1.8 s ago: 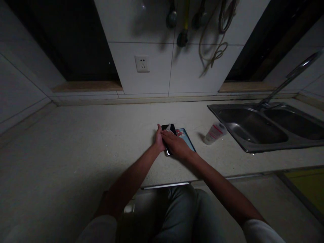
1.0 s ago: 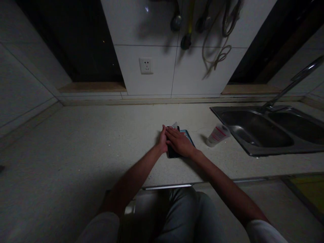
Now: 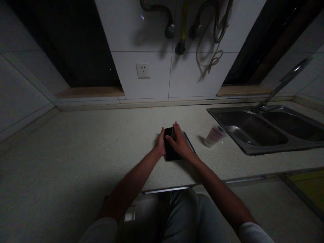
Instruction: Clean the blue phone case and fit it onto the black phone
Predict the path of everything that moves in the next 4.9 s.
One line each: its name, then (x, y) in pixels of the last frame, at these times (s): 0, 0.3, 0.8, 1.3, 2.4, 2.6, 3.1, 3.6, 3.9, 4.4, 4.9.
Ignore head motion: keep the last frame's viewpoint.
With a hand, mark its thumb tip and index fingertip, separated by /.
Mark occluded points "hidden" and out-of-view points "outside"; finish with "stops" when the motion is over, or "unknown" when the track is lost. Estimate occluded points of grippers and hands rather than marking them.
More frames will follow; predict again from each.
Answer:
black-screen phone with white back: (171, 144) (171, 142) (168, 140) (173, 133) (168, 142) (167, 136) (166, 138) stops
white cleaning wipe: (175, 126) (172, 125) (172, 135) hidden hidden (164, 136) (170, 146) (169, 146) (167, 147) (166, 151) (169, 148)
left hand: (164, 128)/(177, 131) (162, 127)/(174, 131) (161, 126)/(172, 129) (169, 127)/(178, 129) (164, 127)/(176, 126) (159, 127)/(174, 126) (157, 127)/(173, 126) (159, 129)/(174, 129) stops
right hand: (167, 137)/(171, 123) (171, 131)/(171, 123) (169, 142)/(166, 133) (173, 134)/(171, 126) (162, 140)/(167, 126) (152, 155)/(155, 137) (170, 159)/(161, 151) (169, 153)/(164, 150) (169, 153)/(163, 150) (168, 156)/(163, 152) (169, 155)/(166, 148)

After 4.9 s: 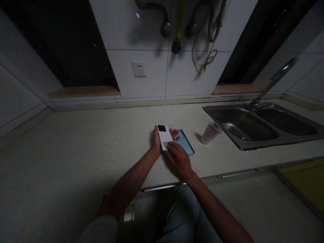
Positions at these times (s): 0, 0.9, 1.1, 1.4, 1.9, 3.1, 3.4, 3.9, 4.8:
white cleaning wipe: (167, 145) (165, 131) (165, 130) (167, 126) (167, 125) (168, 157) (170, 159) (172, 160) (196, 155)
left hand: (156, 126)/(171, 127) (157, 124)/(171, 123) (157, 124)/(171, 123) (159, 123)/(172, 125) (157, 125)/(172, 125) (164, 126)/(172, 124) (158, 123)/(173, 126) (157, 123)/(174, 126) (161, 128)/(167, 128)
right hand: (167, 152)/(164, 145) (165, 135)/(165, 126) (164, 135)/(164, 124) (167, 131)/(164, 121) (164, 134)/(154, 126) (171, 148)/(171, 150) (170, 150)/(171, 150) (174, 154)/(173, 148) (197, 145)/(195, 140)

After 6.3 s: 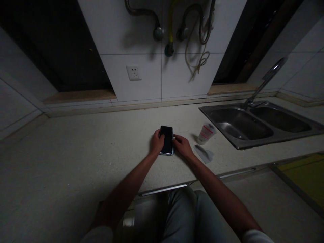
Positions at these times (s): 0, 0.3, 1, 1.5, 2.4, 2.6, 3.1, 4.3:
blue phone case: (172, 146) (167, 153) (170, 153) (171, 152) (168, 153) stops
right hand: (172, 139)/(170, 136) (168, 141)/(169, 133) (170, 140)/(170, 134) (172, 138)/(171, 133) (169, 139)/(168, 132) (168, 140)/(169, 132) (168, 145)/(169, 134) (167, 147)/(169, 134)

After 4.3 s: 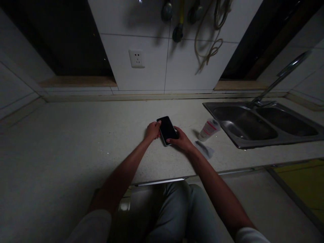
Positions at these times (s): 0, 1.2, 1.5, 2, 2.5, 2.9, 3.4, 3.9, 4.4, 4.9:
black-screen phone with white back: (168, 131) (167, 140) (167, 140) (167, 140) (167, 140) (166, 140) (166, 136) (168, 132) (162, 134) (161, 135)
blue phone case: (167, 144) (167, 153) (167, 153) (167, 153) (167, 153) (167, 153) (167, 148) (169, 145) (165, 148) (163, 150)
left hand: (161, 121)/(160, 128) (161, 128)/(161, 128) (162, 129)/(160, 129) (150, 126)/(151, 127) (150, 130)/(152, 129) (164, 133)/(160, 135) (162, 132)/(158, 128) (161, 126)/(159, 124) (159, 124)/(166, 126) (158, 122)/(167, 127)
right hand: (167, 141)/(170, 128) (173, 135)/(173, 138) (173, 134)/(173, 137) (181, 132)/(179, 134) (180, 134)/(178, 134) (173, 135)/(171, 132) (172, 135)/(171, 129) (174, 133)/(177, 126) (181, 128)/(179, 128) (173, 134)/(169, 135)

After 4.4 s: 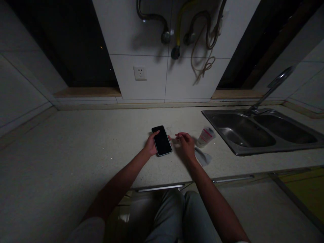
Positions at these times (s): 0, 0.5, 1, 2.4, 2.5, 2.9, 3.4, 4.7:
blue phone case: (164, 154) (162, 156) (162, 155) (164, 144) (164, 143) (162, 139) (166, 134) (160, 134)
left hand: (159, 131)/(165, 133) (158, 129)/(167, 133) (150, 127)/(164, 133) (150, 127)/(156, 133) (150, 127)/(156, 133) unknown
right hand: (179, 135)/(177, 135) (171, 140)/(168, 141) (171, 140)/(168, 141) (165, 147)/(161, 146) (165, 147)/(161, 146) (163, 149)/(160, 143) (167, 144)/(165, 138) (164, 149)/(160, 133)

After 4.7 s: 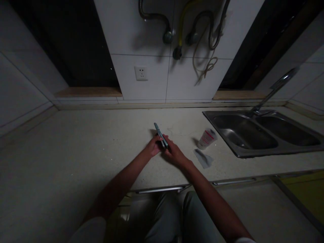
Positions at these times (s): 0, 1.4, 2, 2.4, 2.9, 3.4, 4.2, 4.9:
black-screen phone with white back: (160, 136) (160, 140) (160, 140) (160, 143) (163, 142) (156, 136) (152, 136) (150, 137)
blue phone case: (161, 135) (161, 137) (161, 137) (161, 138) (169, 134) (176, 134) (169, 142) (168, 145)
left hand: (163, 139)/(164, 136) (159, 147)/(169, 134) (157, 145)/(165, 132) (158, 146)/(165, 138) (160, 146)/(168, 141) (159, 128)/(162, 134) (158, 139)/(147, 132) (155, 139)/(147, 136)
right hand: (165, 150)/(162, 135) (169, 150)/(163, 144) (167, 149)/(169, 137) (168, 152)/(166, 143) (173, 142)/(173, 147) (182, 139)/(186, 133) (176, 144)/(176, 141) (175, 147)/(176, 142)

